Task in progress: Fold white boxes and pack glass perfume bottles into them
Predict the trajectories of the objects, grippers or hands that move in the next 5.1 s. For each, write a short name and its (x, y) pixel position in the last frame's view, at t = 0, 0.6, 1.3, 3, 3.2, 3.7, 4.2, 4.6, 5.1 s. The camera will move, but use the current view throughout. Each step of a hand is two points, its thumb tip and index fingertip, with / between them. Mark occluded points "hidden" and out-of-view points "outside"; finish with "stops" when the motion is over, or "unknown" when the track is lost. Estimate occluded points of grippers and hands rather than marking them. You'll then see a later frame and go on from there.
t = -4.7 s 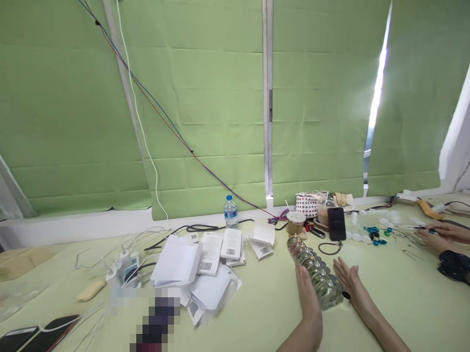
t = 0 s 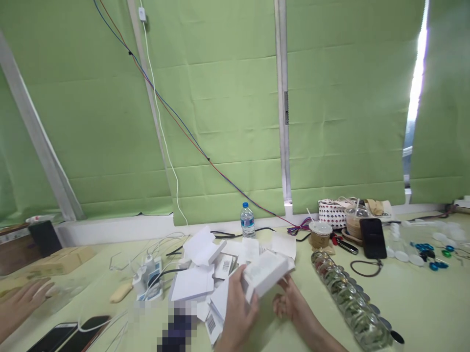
white printed perfume box: (266, 273) (275, 301) (288, 309) (293, 312) (292, 309) (276, 295) (277, 296) (278, 299) (279, 300)
left hand: (253, 291)/(243, 268) (269, 298)/(261, 269) (272, 300)/(271, 281) (295, 351)/(276, 282) (289, 347)/(274, 282) (274, 318)/(269, 276) (271, 320)/(272, 278) (274, 323)/(271, 277) (272, 319)/(268, 276)
right hand: (289, 286)/(274, 276) (285, 296)/(276, 273) (289, 309)/(276, 317) (294, 284)/(286, 277) (297, 279)/(285, 274) (287, 292)/(277, 273) (284, 293)/(274, 273) (294, 305)/(276, 273) (290, 290)/(276, 273)

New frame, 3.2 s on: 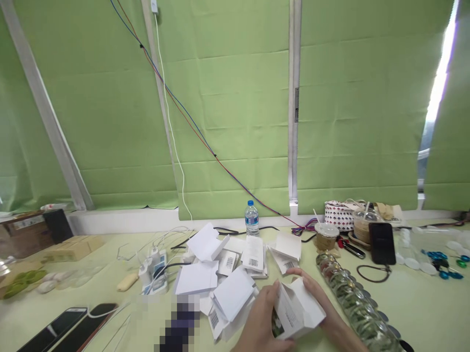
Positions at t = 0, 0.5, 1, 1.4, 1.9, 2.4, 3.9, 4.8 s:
white printed perfume box: (296, 309) (280, 293) (281, 295) (282, 298) (283, 299) (281, 297) (281, 297) (283, 286)
left hand: (291, 346)/(278, 281) (277, 316)/(274, 274) (274, 317)/(276, 277) (277, 321)/(275, 275) (275, 317)/(272, 274) (277, 309)/(274, 274) (270, 311)/(276, 276) (272, 303)/(284, 286)
right hand: (302, 279)/(289, 273) (292, 291)/(281, 271) (288, 292)/(279, 271) (299, 305)/(281, 272) (295, 289)/(280, 272) (291, 297)/(280, 271) (295, 294)/(282, 271) (295, 286)/(290, 265)

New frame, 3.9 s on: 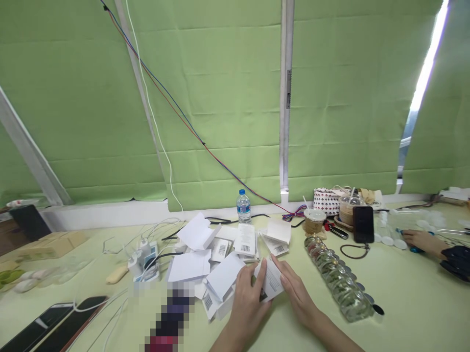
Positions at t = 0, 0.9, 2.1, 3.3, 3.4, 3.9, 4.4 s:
white printed perfume box: (270, 279) (272, 269) (272, 275) (276, 279) (276, 279) (277, 281) (278, 285)
left hand: (260, 292)/(265, 260) (262, 285)/(273, 269) (264, 286)/(256, 269) (265, 289)/(267, 269) (265, 289)/(264, 266) (267, 292)/(261, 261) (267, 298)/(273, 281)
right hand: (283, 275)/(272, 255) (283, 268)/(279, 249) (282, 267)/(275, 261) (288, 270)/(285, 258) (289, 269)/(285, 258) (292, 268)/(283, 260) (295, 267)/(286, 269)

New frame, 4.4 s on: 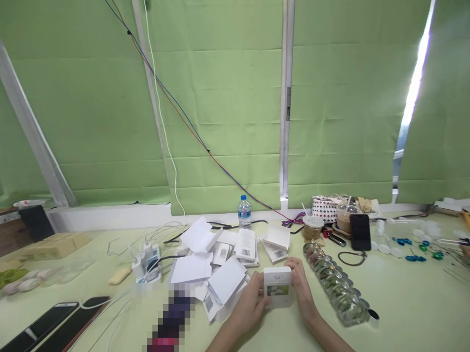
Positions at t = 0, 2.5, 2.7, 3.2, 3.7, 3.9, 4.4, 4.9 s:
left hand: (267, 300)/(273, 284) (272, 304)/(274, 281) (274, 297)/(274, 281) (274, 297)/(271, 279) (273, 298)/(270, 280) (271, 299)/(269, 280) (264, 308)/(266, 279) (268, 308)/(265, 290)
right hand: (294, 270)/(286, 272) (357, 231)/(374, 227) (365, 246)/(376, 237) (362, 254)/(368, 244) (360, 253)/(365, 244) (362, 254)/(372, 247) (390, 296)/(381, 285) (332, 303)/(330, 283)

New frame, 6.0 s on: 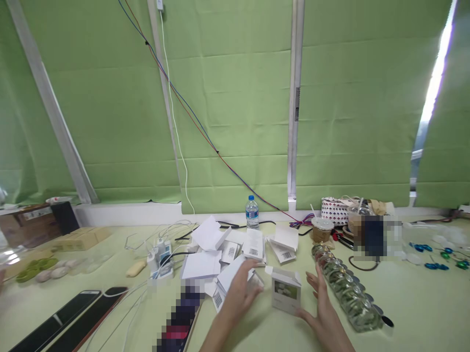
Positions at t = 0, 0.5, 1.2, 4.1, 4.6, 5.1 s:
white printed perfume box: (286, 291) (286, 291) (286, 291) (286, 291) (293, 312) (303, 339)
plain white cardboard insert: (209, 235) (209, 235) (209, 235) hidden hidden (325, 298)
left hand: (260, 287)/(258, 267) (198, 269)/(204, 266) (193, 282)/(203, 254) (276, 285)/(267, 263) (287, 282)/(298, 284) (271, 306)/(287, 324)
right hand: (303, 302)/(316, 269) (305, 331)/(298, 313) (304, 330)/(298, 312) unknown

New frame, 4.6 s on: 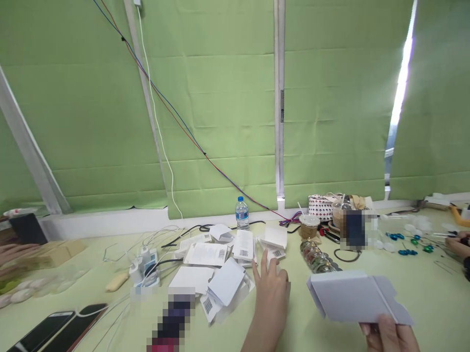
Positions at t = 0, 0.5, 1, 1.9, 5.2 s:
white printed perfume box: (283, 310) (293, 337) (295, 338) (298, 337) (297, 325)
plain white cardboard insert: hidden (313, 294) (304, 293) (301, 299) (301, 304)
left hand: (276, 282)/(287, 283) (261, 308)/(277, 325) (269, 310)/(283, 325) (269, 310)/(283, 323) (287, 338)/(286, 323)

